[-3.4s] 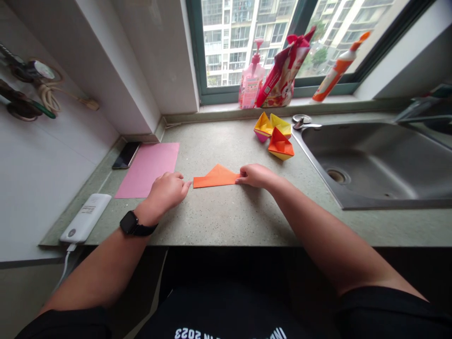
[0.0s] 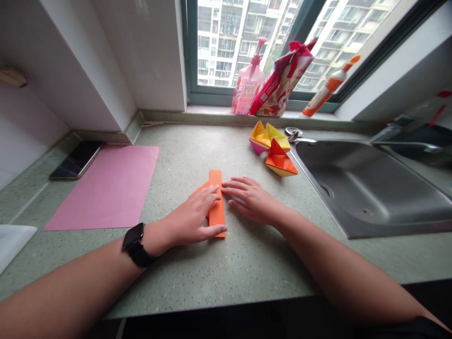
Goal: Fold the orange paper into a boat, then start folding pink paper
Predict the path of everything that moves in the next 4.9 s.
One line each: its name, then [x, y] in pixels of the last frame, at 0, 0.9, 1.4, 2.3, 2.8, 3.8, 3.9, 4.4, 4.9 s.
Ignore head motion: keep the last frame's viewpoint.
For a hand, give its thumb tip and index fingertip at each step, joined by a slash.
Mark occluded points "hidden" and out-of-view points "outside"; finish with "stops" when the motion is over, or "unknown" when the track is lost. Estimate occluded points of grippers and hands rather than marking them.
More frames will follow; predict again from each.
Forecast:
folded orange paper: [214, 200] [206, 187] [201, 187] [197, 191] stops
left hand: [224, 230]/[223, 202] [219, 217]/[218, 207] [213, 207]/[212, 211] [215, 208]/[211, 215] [217, 204]/[211, 212] [200, 211]/[220, 211] [200, 213]/[218, 213] [199, 217]/[219, 211] [199, 217]/[220, 212]
right hand: [228, 202]/[219, 194] [222, 220]/[222, 211] [225, 208]/[223, 209] [226, 208]/[227, 209] [224, 206]/[225, 207] stops

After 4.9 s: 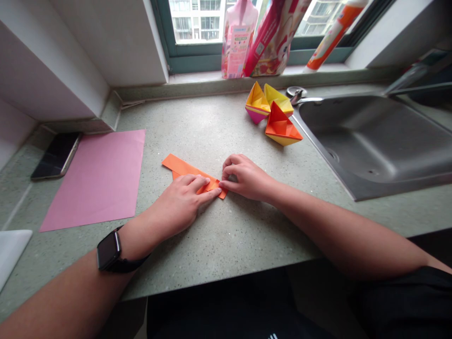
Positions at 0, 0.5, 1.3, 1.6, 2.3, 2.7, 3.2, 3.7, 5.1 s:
left hand: [198, 199]/[219, 191] [201, 198]/[222, 189] [201, 198]/[221, 189] [202, 197]/[223, 188] [199, 198]/[218, 190] [198, 197]/[219, 188] [203, 196]/[211, 199] [207, 194]/[211, 195] [209, 197]/[218, 193]

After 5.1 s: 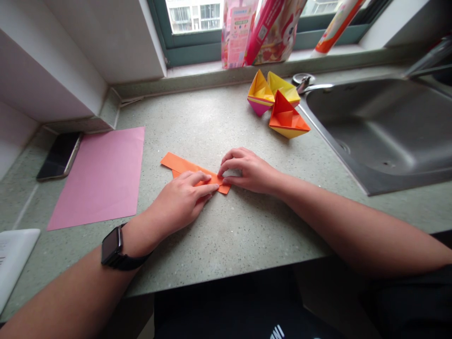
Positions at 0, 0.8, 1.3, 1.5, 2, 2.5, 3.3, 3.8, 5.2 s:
folded orange paper: [194, 171] [194, 171] [194, 170] [194, 170] [194, 171] [194, 171] [193, 171] [195, 172] [222, 167]
left hand: [211, 194]/[219, 190] [222, 204]/[226, 185] [223, 201]/[222, 186] [216, 199]/[215, 194] [208, 194]/[212, 189] [209, 195]/[214, 196] [207, 196]/[215, 187] [209, 198]/[216, 193] [200, 179]/[199, 185]
right hand: [222, 181]/[219, 180] [224, 175]/[221, 178] [226, 178]/[221, 177] [223, 182]/[220, 178] [223, 181]/[219, 178] [220, 182]/[217, 175] [215, 185]/[213, 160] [227, 178]/[223, 156] [230, 168]/[226, 164]

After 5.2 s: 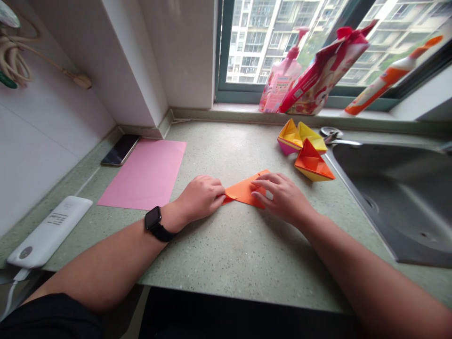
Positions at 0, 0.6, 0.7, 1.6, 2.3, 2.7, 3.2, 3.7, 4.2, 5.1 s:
left hand: [226, 196]/[222, 201] [233, 205]/[227, 209] [233, 205]/[227, 206] [230, 205]/[225, 205] [228, 208]/[225, 205] [223, 212]/[229, 209] [219, 213]/[229, 216] [221, 215]/[231, 217] [222, 215]/[231, 218] [231, 219]/[239, 206]
right hand: [253, 193]/[249, 188] [243, 203]/[237, 205] [241, 203]/[238, 205] [232, 202]/[237, 204] [233, 201]/[236, 203] [232, 202]/[236, 204] [232, 201]/[236, 203] [232, 202]/[236, 204] [234, 200]/[237, 203] [242, 194]/[241, 200]

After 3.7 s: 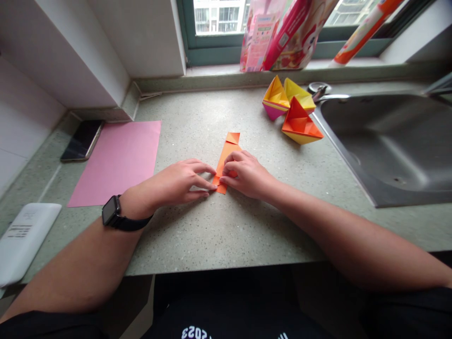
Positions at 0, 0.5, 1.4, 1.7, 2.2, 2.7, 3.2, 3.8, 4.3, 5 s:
left hand: [209, 194]/[219, 195] [210, 195]/[219, 196] [220, 197]/[227, 182] [217, 182]/[222, 176] [221, 181]/[220, 177] [215, 186]/[219, 175] [217, 195]/[229, 185] [211, 196]/[212, 196] [221, 185]/[217, 189] [221, 194]/[209, 188]
right hand: [219, 179]/[225, 181] [221, 178]/[225, 180] [229, 170]/[228, 176] [226, 174]/[227, 178] [225, 178]/[226, 179] [230, 171]/[226, 177] [237, 170]/[230, 176] [233, 173]/[230, 177] [244, 152]/[239, 154] [253, 143]/[252, 140]

